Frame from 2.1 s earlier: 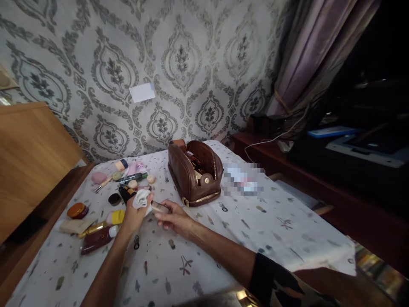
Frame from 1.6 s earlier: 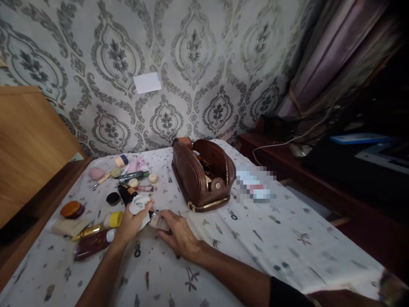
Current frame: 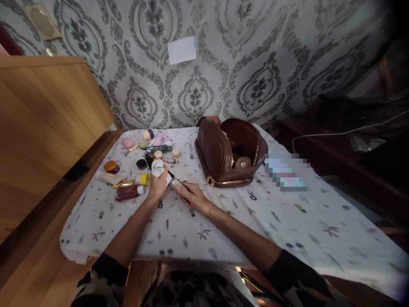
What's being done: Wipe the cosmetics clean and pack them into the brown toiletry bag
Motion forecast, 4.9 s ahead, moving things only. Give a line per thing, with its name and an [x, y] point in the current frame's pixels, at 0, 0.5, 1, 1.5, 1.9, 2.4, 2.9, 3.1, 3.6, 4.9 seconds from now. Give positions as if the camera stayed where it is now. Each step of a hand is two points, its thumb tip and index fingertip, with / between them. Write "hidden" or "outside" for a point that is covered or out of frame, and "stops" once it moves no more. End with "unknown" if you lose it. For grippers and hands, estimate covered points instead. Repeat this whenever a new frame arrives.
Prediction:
white wipe: [158, 168] [159, 172] [164, 175] [164, 171] [162, 171] [187, 183] [157, 166] [161, 167] [195, 181] [186, 170]
beige foundation bottle with black cap: [177, 183] [175, 183] [180, 182] [182, 184] [180, 184] [184, 170] [178, 185] [180, 183] hidden [193, 184]
left hand: [166, 166]/[164, 171] [167, 165]/[168, 172] [164, 158]/[174, 168] [177, 166]/[176, 170] [169, 164]/[176, 167] [196, 185]/[183, 161] [163, 162]/[168, 170] [166, 162]/[172, 166] [198, 191]/[201, 173] [184, 176]/[183, 161]
right hand: [175, 186]/[177, 195] [175, 185]/[177, 196] [181, 180]/[179, 189] [183, 175]/[180, 188] [181, 180]/[178, 183] [185, 181]/[187, 174] [177, 188]/[177, 184] [181, 181]/[179, 183] [190, 174]/[185, 169] [190, 171]/[187, 172]

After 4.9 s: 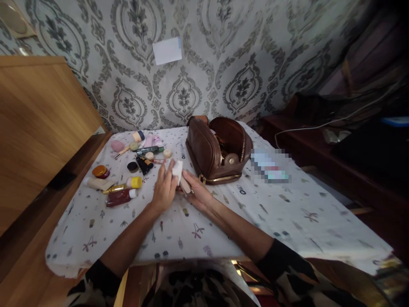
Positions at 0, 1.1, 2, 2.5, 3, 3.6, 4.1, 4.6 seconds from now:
white wipe: [177, 170] [184, 181] [187, 185] stops
beige foundation bottle with black cap: [185, 183] [233, 130] hidden hidden hidden hidden hidden hidden
left hand: [175, 176]/[174, 161] [187, 187]/[188, 193] [187, 190]/[189, 195] stops
right hand: [181, 171]/[178, 172] [229, 122]/[234, 120] [237, 147]/[230, 141] [239, 143]/[232, 140] [231, 142]/[225, 143] [236, 143]/[229, 144] [233, 144]/[223, 138] [225, 165]/[218, 166]

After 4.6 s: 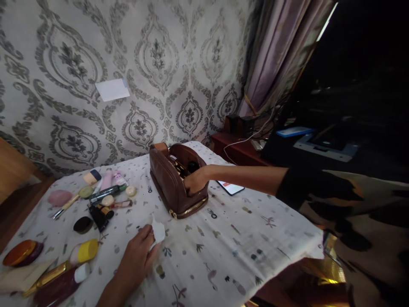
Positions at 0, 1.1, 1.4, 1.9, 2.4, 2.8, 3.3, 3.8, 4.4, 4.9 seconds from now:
white wipe: [158, 231] [154, 229] [154, 230] [122, 227] outside hidden hidden hidden [47, 252] [83, 250]
dark red bottle with white cap: [60, 287] [60, 287] [60, 287] [60, 287] [60, 287] [60, 287] [60, 287] [60, 287] [60, 287] [65, 296]
beige cream tube: [22, 279] [22, 279] [22, 279] [22, 279] [22, 279] [35, 270] [35, 264] [36, 257] [55, 245] [59, 241]
left hand: [159, 240]/[159, 243] [158, 238]/[158, 242] [159, 238]/[158, 243] [129, 225]/[127, 240] outside [27, 259]/outside unknown
right hand: [190, 193]/[184, 195] [190, 175]/[188, 179] [188, 96]/[187, 113] [115, 198]/[118, 203] [120, 237]/[125, 242] [123, 239]/[127, 246] [126, 239]/[127, 246] [126, 240]/[129, 248] [124, 241]/[128, 248] [123, 243]/[128, 249]

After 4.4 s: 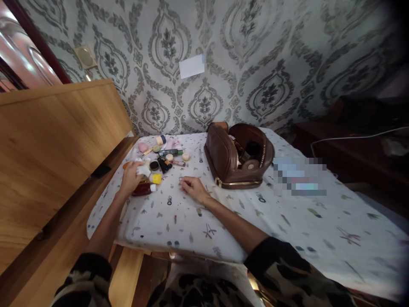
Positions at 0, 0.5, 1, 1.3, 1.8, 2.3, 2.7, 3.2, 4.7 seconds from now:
white wipe: [142, 170] [158, 176] [178, 183] [196, 175] [178, 167] [175, 168] [171, 172] [184, 173] [193, 176]
dark red bottle with white cap: [143, 189] [146, 195] [186, 185] [194, 180] [188, 177] [186, 179] [186, 181] [194, 181] [199, 181]
left hand: [142, 174]/[144, 165] [148, 193]/[147, 183] [186, 188]/[181, 177] [192, 179]/[195, 169] [178, 168]/[183, 175] [175, 169]/[179, 176] [173, 168]/[176, 181] [184, 180]/[186, 178] [191, 186]/[194, 180]
right hand: [180, 183]/[181, 188] [179, 184]/[181, 188] [185, 184]/[182, 181] [193, 179]/[194, 172] [192, 178]/[191, 170] [187, 184]/[187, 171] [184, 191]/[189, 178] [187, 182]/[196, 179] [190, 180]/[196, 174]

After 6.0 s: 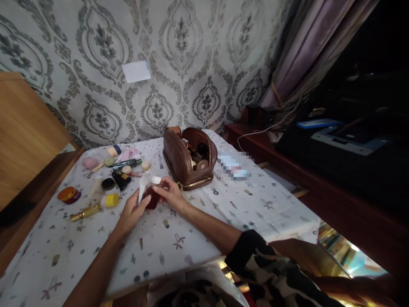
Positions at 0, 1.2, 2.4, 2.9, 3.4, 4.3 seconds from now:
white wipe: [144, 185] [164, 181] [201, 196] stops
dark red bottle with white cap: [153, 194] [175, 198] [204, 159] hidden hidden hidden
left hand: [151, 195]/[152, 191] [165, 187]/[167, 193] [202, 192]/[201, 174] stops
right hand: [151, 188]/[158, 185] [168, 204]/[174, 193] [205, 164]/[201, 156] [204, 159]/[200, 157] [204, 155]/[200, 157] [203, 159]/[199, 159]

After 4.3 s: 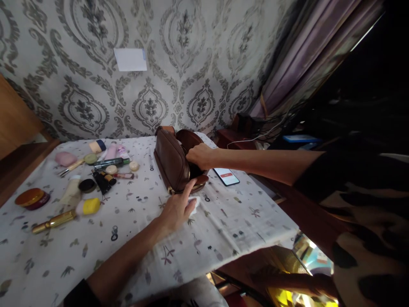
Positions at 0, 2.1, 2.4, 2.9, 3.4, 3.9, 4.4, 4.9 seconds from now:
white wipe: [194, 205] [194, 206] [191, 202] [155, 206] [114, 200] [95, 196] [112, 194] [140, 192]
small jar with yellow lid: [89, 206] [89, 206] [89, 206] [89, 206] [89, 206] [95, 204] [121, 204] [143, 202]
left hand: [195, 199]/[195, 179] [196, 198]/[194, 177] [193, 197]/[192, 176] [156, 200]/[158, 195] [112, 197]/[116, 192] [98, 203]/[97, 190] [120, 195]/[120, 189] [139, 200]/[146, 194]
right hand: [197, 164]/[193, 163] [198, 173]/[199, 175] [194, 215]/[197, 218] [165, 220]/[175, 226] [131, 213]/[138, 216] [127, 211]/[129, 214] [124, 221]/[126, 202] [133, 207]/[138, 203]

